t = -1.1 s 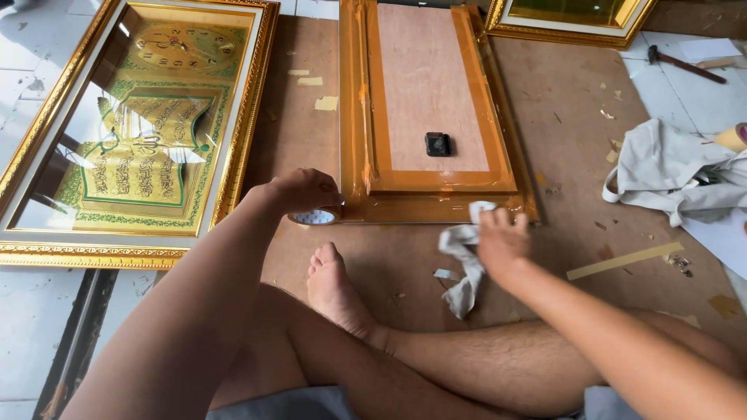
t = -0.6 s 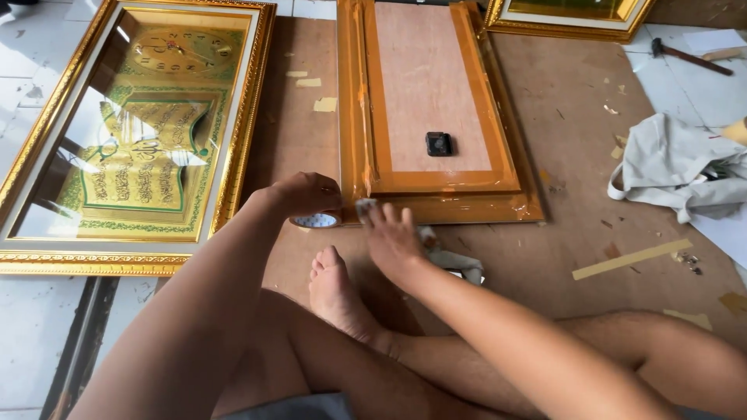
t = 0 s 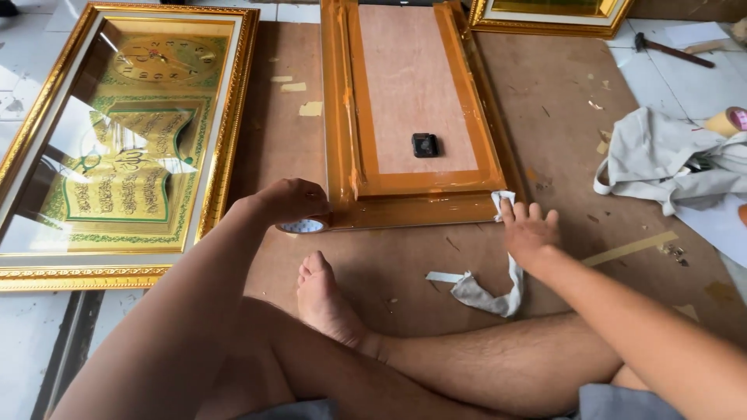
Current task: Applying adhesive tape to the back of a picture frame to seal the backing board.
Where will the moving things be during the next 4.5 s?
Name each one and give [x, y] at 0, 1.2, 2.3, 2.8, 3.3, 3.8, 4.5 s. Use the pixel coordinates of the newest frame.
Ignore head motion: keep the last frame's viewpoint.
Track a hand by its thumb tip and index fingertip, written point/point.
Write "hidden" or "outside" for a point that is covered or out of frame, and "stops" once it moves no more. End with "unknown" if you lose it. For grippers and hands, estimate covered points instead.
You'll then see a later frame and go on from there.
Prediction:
roll of brown tape: [301, 224] [302, 222] [292, 224] [295, 225] [289, 229] [268, 238] [268, 238]
metal cutter blade: [442, 276] [454, 256] [335, 212] [338, 212] [347, 260] [396, 279] [396, 279]
picture frame with taped backing board: [412, 107] [412, 107] [412, 107] [412, 107] [412, 107] [412, 107] [417, 87]
left hand: [328, 211]/[323, 208] [329, 209]/[316, 211] [309, 209]/[309, 204] [313, 210]/[314, 203] [308, 216]/[306, 213] [326, 246]/[320, 233] [334, 132]/[327, 141]
right hand: [515, 226]/[505, 200] [476, 225]/[481, 216] [332, 217]/[338, 220] [333, 215]/[338, 220] [356, 268]/[354, 272] [465, 213]/[472, 216] [518, 122]/[525, 136]

